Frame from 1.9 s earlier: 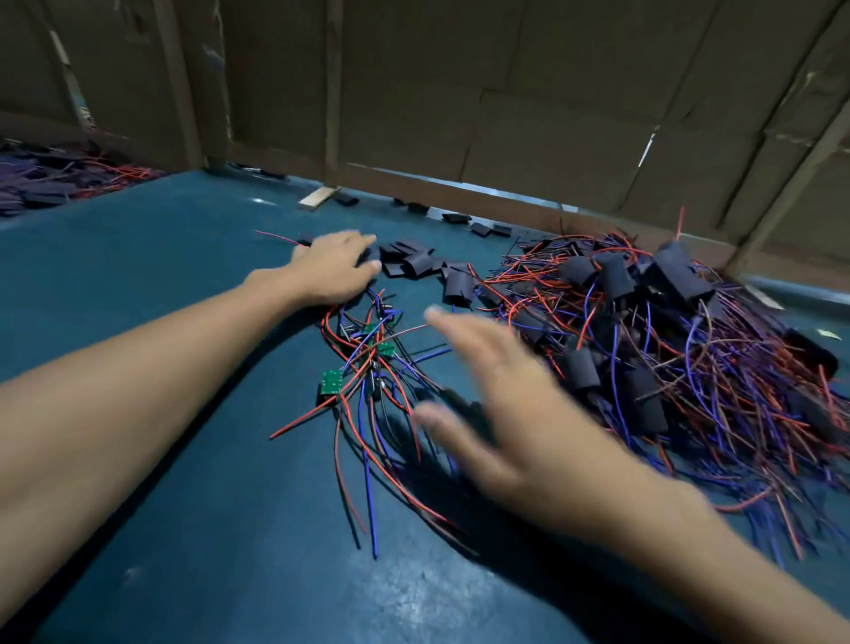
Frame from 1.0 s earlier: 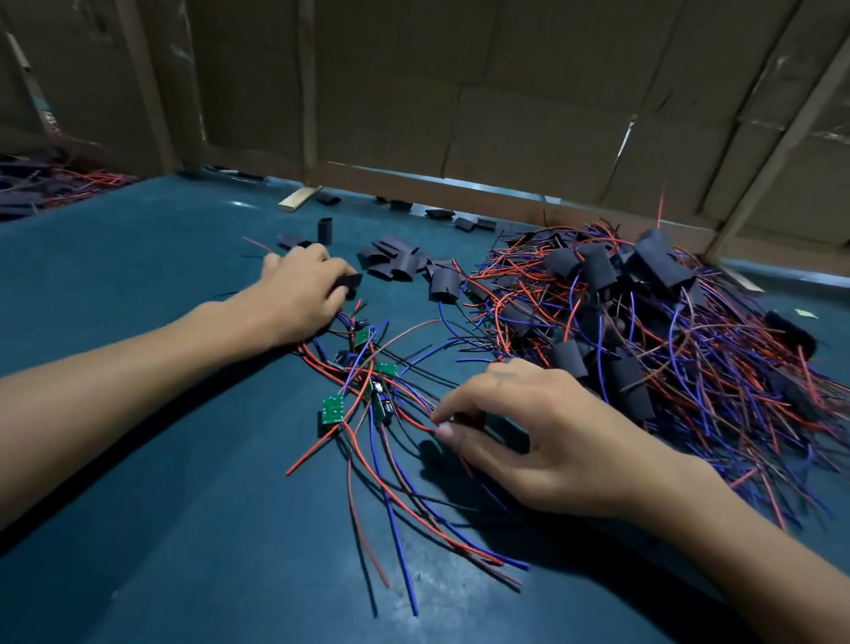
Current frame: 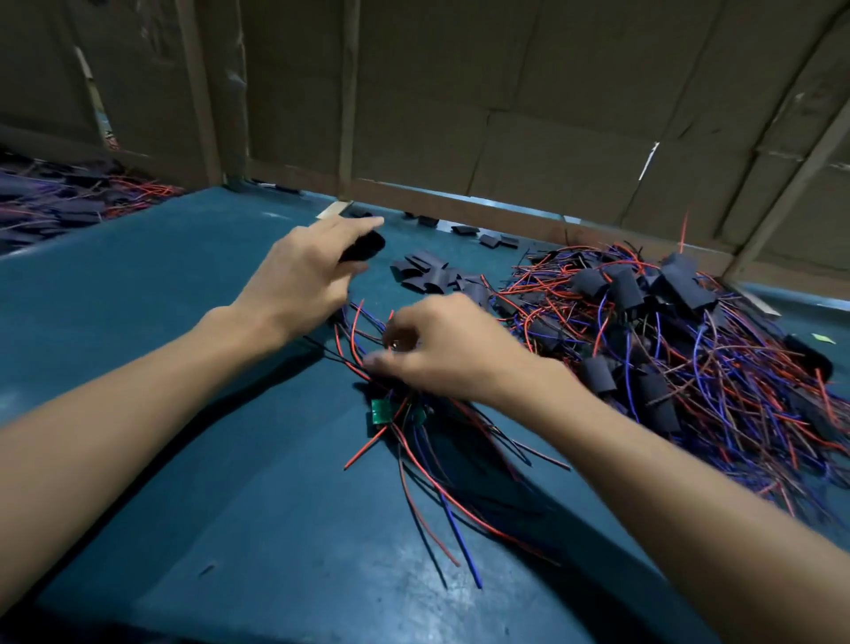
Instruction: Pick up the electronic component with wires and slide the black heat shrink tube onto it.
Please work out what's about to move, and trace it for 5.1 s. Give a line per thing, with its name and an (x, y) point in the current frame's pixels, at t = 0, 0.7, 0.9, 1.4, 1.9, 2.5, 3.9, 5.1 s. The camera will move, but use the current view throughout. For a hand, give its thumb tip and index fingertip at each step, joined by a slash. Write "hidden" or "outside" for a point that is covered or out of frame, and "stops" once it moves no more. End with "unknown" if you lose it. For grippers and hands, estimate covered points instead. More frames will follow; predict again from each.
black heat shrink tube: (364, 246) (333, 234) (350, 249) (413, 262) (415, 276) (304, 223) (424, 344) hidden
green circuit board with wires: (396, 343) (459, 224) (533, 163) (565, 268) (610, 321) (621, 317) (574, 355) (457, 365)
left hand: (355, 268)/(375, 218) (332, 258)/(333, 198) (340, 270)/(353, 234) (409, 278)/(423, 254) (414, 289)/(425, 264) (297, 221)/(319, 211) (471, 345)/(428, 347) (466, 351)/(441, 351)
right hand: (366, 353)/(385, 348) (453, 201)/(451, 216) (528, 152)/(523, 140) (557, 248)/(545, 264) (601, 308)/(596, 318) (613, 306)/(607, 313) (559, 353)/(557, 366) (483, 387)/(477, 374)

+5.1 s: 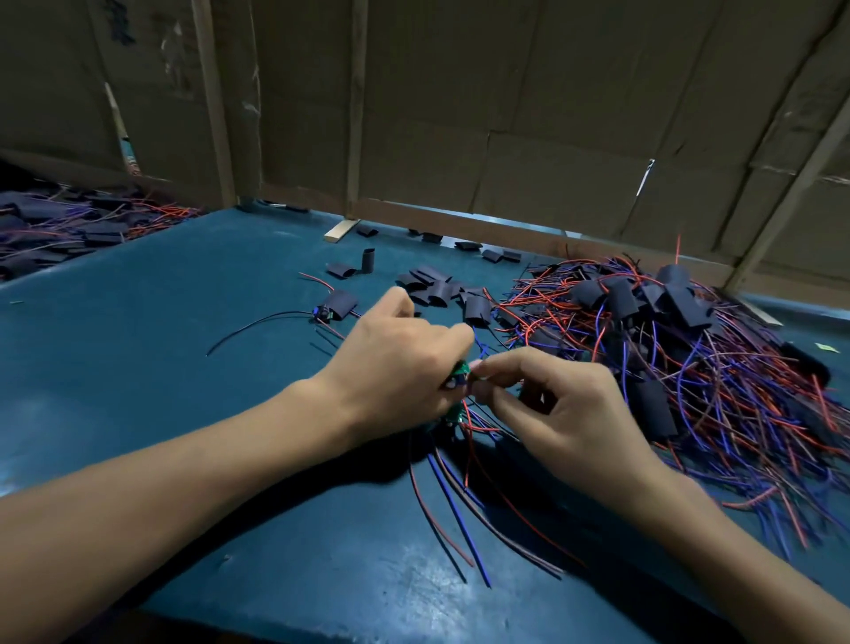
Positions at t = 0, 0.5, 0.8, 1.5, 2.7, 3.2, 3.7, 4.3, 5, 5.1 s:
black heat shrink tube: hidden hidden hidden (619, 261) (651, 304) stops
black heat shrink tube: (339, 304) (339, 304) (339, 304) hidden (549, 327) (613, 317) (595, 322) (582, 334) (566, 341) (564, 342)
green circuit board with wires: (421, 363) (421, 363) (421, 363) (421, 363) (421, 363) (421, 363) (415, 365) (394, 259) (397, 244) (388, 242)
left hand: (467, 359)/(442, 358) (464, 359)/(442, 360) (466, 356)/(454, 364) (382, 271)/(377, 238) (512, 362)/(523, 300) (403, 358)/(442, 342) (408, 366)/(435, 349) (385, 268)/(393, 251) (400, 267)/(398, 246) (390, 267)/(394, 244)
right hand: (484, 392)/(477, 380) (487, 377)/(475, 364) (486, 378)/(473, 366) (656, 270)/(660, 254) (523, 344)/(504, 330) (605, 312)/(600, 316) (590, 307)/(588, 312) (570, 326)/(563, 319) (552, 339)/(547, 331) (551, 342)/(546, 333)

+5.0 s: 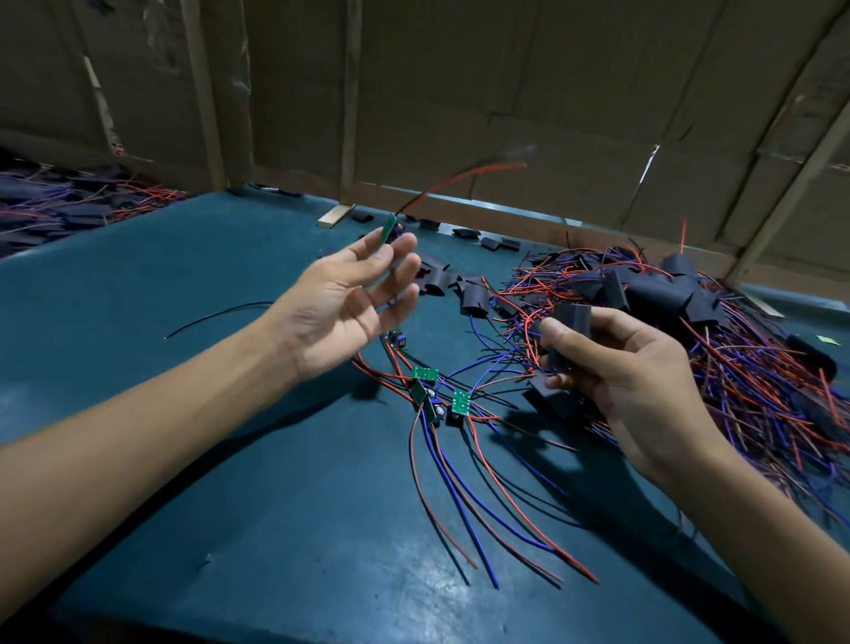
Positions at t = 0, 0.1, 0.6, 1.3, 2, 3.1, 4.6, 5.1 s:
black heat shrink tube: (568, 332) (566, 333) (563, 335) (538, 349) (493, 383) (505, 377) (522, 349) (697, 267)
green circuit board with wires: (392, 228) (383, 226) (363, 241) (399, 250) (419, 271) (458, 320) (507, 329) (670, 248)
left hand: (395, 253)/(393, 231) (384, 253)/(390, 229) (385, 260)/(399, 231) (434, 278)/(454, 272) (477, 343)/(485, 282) (488, 335)/(514, 333) (497, 340)/(520, 319) (432, 408)/(468, 351)
right hand: (555, 330)/(548, 322) (553, 333)/(547, 323) (548, 334)/(544, 324) (516, 361)/(523, 342) (466, 400)/(481, 385) (482, 398)/(506, 398) (500, 369)/(510, 329) (672, 265)/(672, 249)

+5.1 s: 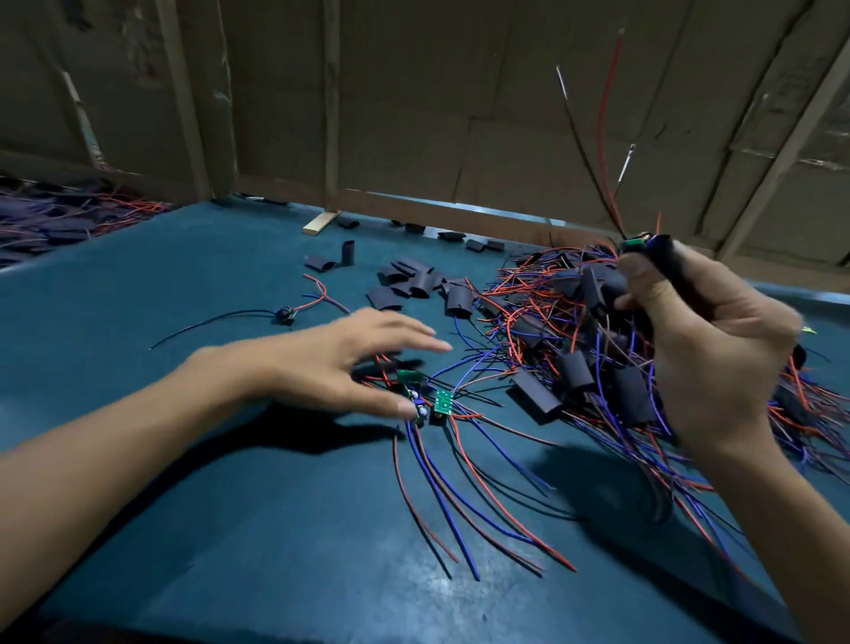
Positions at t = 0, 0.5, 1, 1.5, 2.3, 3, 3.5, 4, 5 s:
black heat shrink tube: (660, 262) (639, 279) (742, 212) (711, 200) hidden hidden hidden hidden hidden
green circuit board with wires: (634, 244) (607, 264) (709, 198) (695, 201) hidden hidden hidden hidden hidden
bunch of wired circuit boards: (420, 397) (327, 373) (338, 343) stops
black heat shrink tube: (384, 299) (384, 299) (384, 299) (384, 299) (384, 299) (384, 299) hidden hidden (338, 237)
black-sleeved wired component: (458, 300) (458, 300) (458, 300) (458, 300) (462, 303) (450, 299) (448, 302) (446, 324) hidden
left hand: (413, 408)/(448, 350) (342, 346)/(358, 372) (362, 296)/(369, 289) (376, 308)/(376, 311) (435, 304)/(426, 300) (396, 293)/(397, 282) (402, 303)/(396, 276) (410, 282)/(430, 226) (350, 240)/(356, 225)
right hand: (636, 260)/(637, 245) (618, 276)/(634, 253) (716, 201)/(729, 189) (688, 206)/(693, 198) (464, 317)/(471, 311) (462, 313)/(467, 292) (477, 317)/(485, 317) (445, 320)/(440, 307) (444, 280)/(431, 265)

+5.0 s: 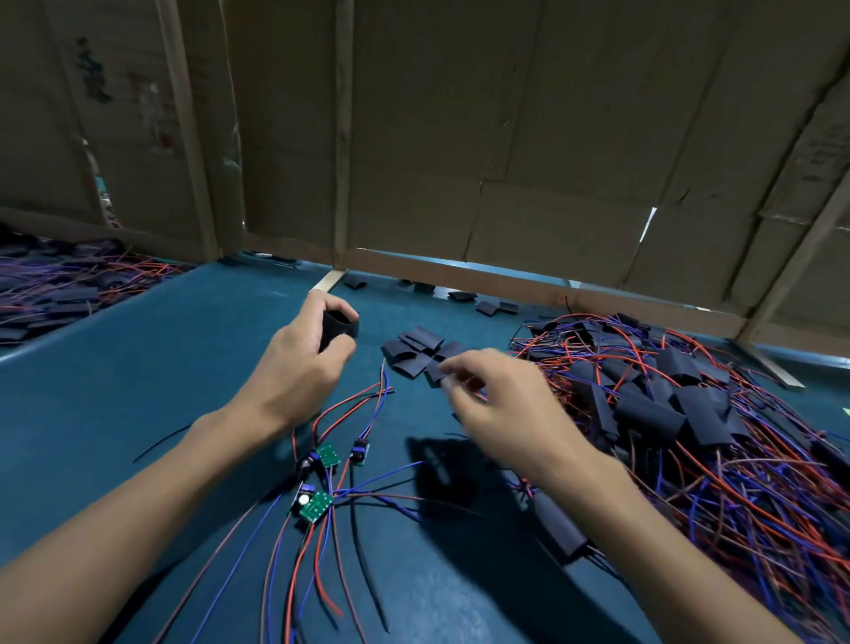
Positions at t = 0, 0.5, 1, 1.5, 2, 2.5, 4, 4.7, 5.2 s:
black heat shrink tube: (337, 329) (316, 362) (366, 372) (370, 374) (378, 379) (389, 390) (374, 370) (390, 379) (399, 385)
green circuit board with wires: hidden hidden hidden hidden hidden (530, 340) (504, 369) (467, 387) (468, 380)
left hand: (348, 340)/(356, 323) (337, 374)/(332, 362) (394, 371)/(388, 363) (401, 372)/(393, 363) (411, 377)/(399, 367) (418, 385)/(416, 384) (406, 367)/(401, 367) (390, 399)/(408, 389) (421, 388)/(389, 382)
right hand: (451, 383)/(437, 362) (416, 453)/(418, 451) (448, 449)/(435, 432) (434, 437)/(477, 449) (455, 436)/(464, 443) (525, 325)/(515, 328) (481, 367)/(484, 376) (444, 397)/(444, 393) (474, 389)/(470, 385)

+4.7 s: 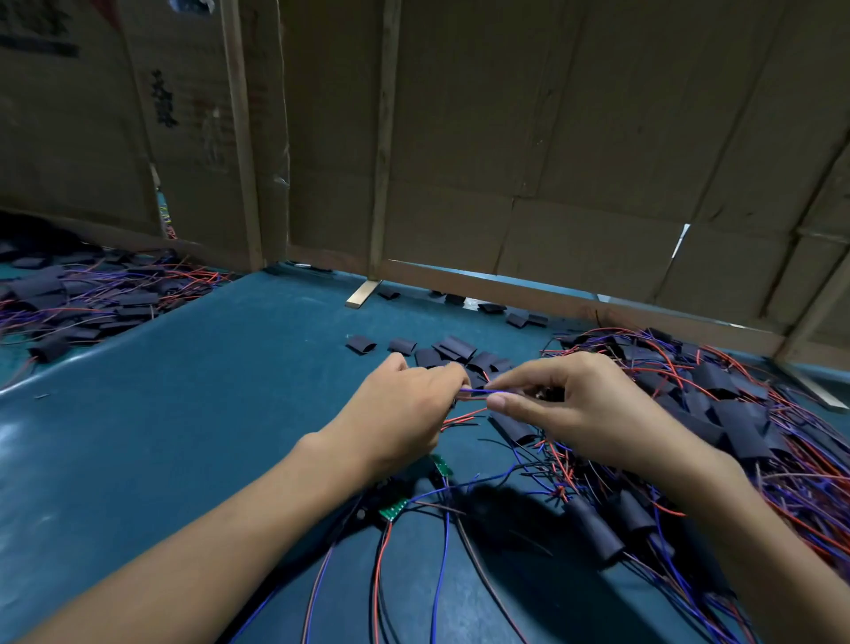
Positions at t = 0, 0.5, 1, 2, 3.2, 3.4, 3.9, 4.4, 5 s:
black heat shrink tube: (436, 384) (445, 390) (468, 410) (465, 437) (450, 441) stops
green circuit board with wires: (511, 393) (511, 387) (477, 406) hidden hidden hidden hidden hidden hidden
black-sleeved wired component: (513, 428) (513, 428) (513, 428) (513, 428) (513, 428) (513, 428) (514, 428) (515, 428) (541, 386)
left hand: (433, 404)/(450, 394) (462, 394)/(432, 387) (482, 416)/(466, 404) (490, 451)/(489, 400) (436, 403)/(439, 401) (440, 398)/(445, 389) (560, 443)/(546, 442) (506, 405)/(499, 399) (488, 399)/(479, 346)
right hand: (490, 402)/(489, 398) (517, 396)/(513, 392) (485, 407)/(483, 404) (619, 363)/(608, 359) (561, 413)/(538, 404) (535, 412)/(527, 388) (520, 409)/(512, 374) (533, 424)/(532, 420) (577, 382)/(548, 384)

